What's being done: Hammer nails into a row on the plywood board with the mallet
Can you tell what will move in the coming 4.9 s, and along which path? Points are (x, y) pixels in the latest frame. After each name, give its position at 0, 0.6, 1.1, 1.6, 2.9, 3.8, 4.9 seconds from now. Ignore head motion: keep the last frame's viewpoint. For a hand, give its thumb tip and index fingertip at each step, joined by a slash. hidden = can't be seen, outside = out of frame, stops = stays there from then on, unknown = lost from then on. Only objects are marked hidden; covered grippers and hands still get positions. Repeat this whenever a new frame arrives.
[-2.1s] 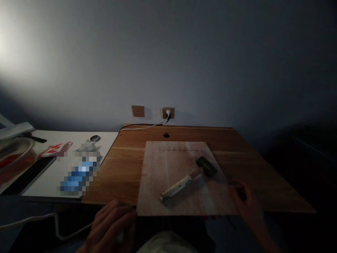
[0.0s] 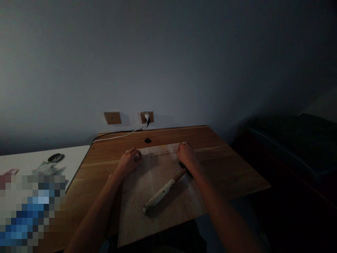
left hand: (139, 158)/(140, 157) (139, 158)/(140, 157) (141, 155)/(144, 155) (144, 157)/(147, 155) stops
right hand: (180, 149)/(179, 149) (175, 150)/(173, 151) (175, 151)/(173, 151) (173, 151)/(172, 152) (180, 148)/(177, 148) (178, 151)/(176, 151) (167, 150)/(162, 150)

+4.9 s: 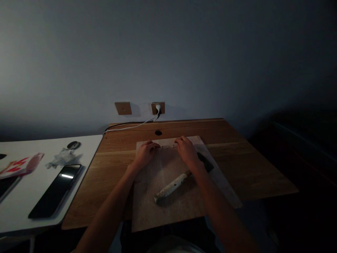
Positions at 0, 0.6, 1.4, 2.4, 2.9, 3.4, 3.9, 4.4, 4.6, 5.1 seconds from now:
left hand: (155, 149)/(159, 147) (156, 149)/(157, 148) (158, 145)/(161, 147) (160, 146)/(162, 148) (161, 146)/(162, 148) stops
right hand: (178, 143)/(173, 143) (180, 145)/(175, 144) (179, 145)/(173, 145) (177, 146)/(169, 145) stops

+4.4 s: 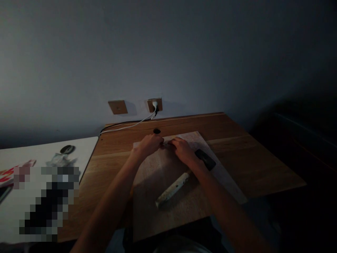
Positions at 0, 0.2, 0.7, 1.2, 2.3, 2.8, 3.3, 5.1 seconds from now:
right hand: (173, 145)/(166, 145) (173, 145)/(166, 145) (175, 144)/(167, 144) (173, 144)/(167, 144) (174, 144)/(168, 144) (174, 144)/(168, 144) (174, 144)/(167, 142) (170, 138)/(165, 135)

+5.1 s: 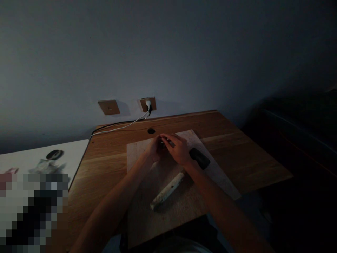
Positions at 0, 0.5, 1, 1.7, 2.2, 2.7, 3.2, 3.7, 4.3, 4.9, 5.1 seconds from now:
right hand: (164, 139)/(159, 136) (173, 132)/(169, 131) (169, 135)/(165, 134) (167, 137)/(163, 137) (166, 138)/(162, 138) stops

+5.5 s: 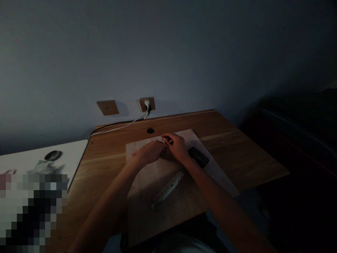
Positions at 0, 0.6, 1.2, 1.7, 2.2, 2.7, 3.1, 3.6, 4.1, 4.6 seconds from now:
left hand: (157, 153)/(161, 157) (159, 154)/(162, 157) (161, 156)/(164, 159) (160, 155)/(164, 159) (158, 152)/(163, 156) (153, 150)/(159, 154) (150, 149)/(156, 152) (149, 152)/(153, 155) (154, 147)/(158, 151) (155, 150)/(159, 151)
right hand: (164, 139)/(160, 139) (164, 139)/(161, 139) (164, 139)/(161, 138) (164, 139)/(161, 138) (164, 147)/(161, 146) stops

